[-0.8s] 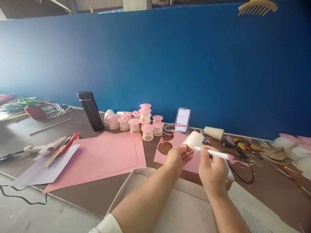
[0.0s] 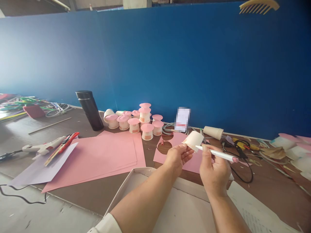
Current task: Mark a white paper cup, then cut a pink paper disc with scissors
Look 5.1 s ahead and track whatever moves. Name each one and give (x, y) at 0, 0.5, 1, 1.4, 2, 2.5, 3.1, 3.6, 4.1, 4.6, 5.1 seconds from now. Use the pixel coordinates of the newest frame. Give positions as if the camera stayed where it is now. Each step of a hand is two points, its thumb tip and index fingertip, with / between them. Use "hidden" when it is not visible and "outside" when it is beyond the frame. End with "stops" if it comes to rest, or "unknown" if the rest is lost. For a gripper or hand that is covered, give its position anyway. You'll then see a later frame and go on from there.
left hand: (186, 144)/(188, 145) (188, 144)/(190, 147) (187, 145)/(189, 147) (186, 144)/(188, 146) (186, 144)/(188, 146) (188, 144)/(190, 145) (190, 144)/(192, 146) (188, 144)/(191, 147) (190, 143)/(191, 147) (192, 144)/(194, 148) (191, 145)/(193, 147)

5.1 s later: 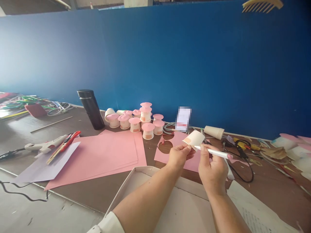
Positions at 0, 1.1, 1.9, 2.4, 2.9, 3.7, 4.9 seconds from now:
left hand: (192, 145)/(194, 147) (193, 146)/(195, 148) (190, 144)/(192, 146) (188, 145)/(191, 146) (190, 144)/(192, 146) (185, 144)/(189, 145) (185, 144)/(188, 144)

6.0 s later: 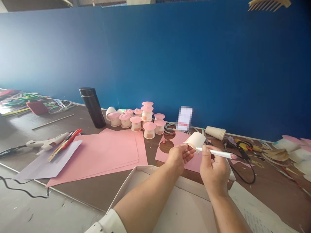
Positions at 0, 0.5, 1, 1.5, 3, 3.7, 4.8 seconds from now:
white paper cup with orange patch: (196, 140) (196, 140) (196, 140) (196, 140) (195, 140) (194, 132) (204, 146)
left hand: (186, 144)/(190, 144) (186, 144)/(188, 144) (186, 144)/(189, 144) (186, 144)/(189, 144) (188, 143)/(190, 145) (191, 140)/(192, 144) (194, 142)/(203, 149)

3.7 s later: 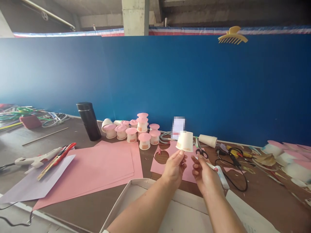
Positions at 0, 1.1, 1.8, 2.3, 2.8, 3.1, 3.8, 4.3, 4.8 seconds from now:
white paper cup with orange patch: (185, 142) (195, 155) (189, 157) (182, 154) (183, 156) (183, 155) (186, 156) stops
left hand: (183, 150)/(185, 154) (185, 151)/(194, 158) (182, 151)/(187, 158) (180, 151)/(178, 157) (185, 153)/(183, 155) (186, 153)/(185, 154) (184, 152)/(187, 151) stops

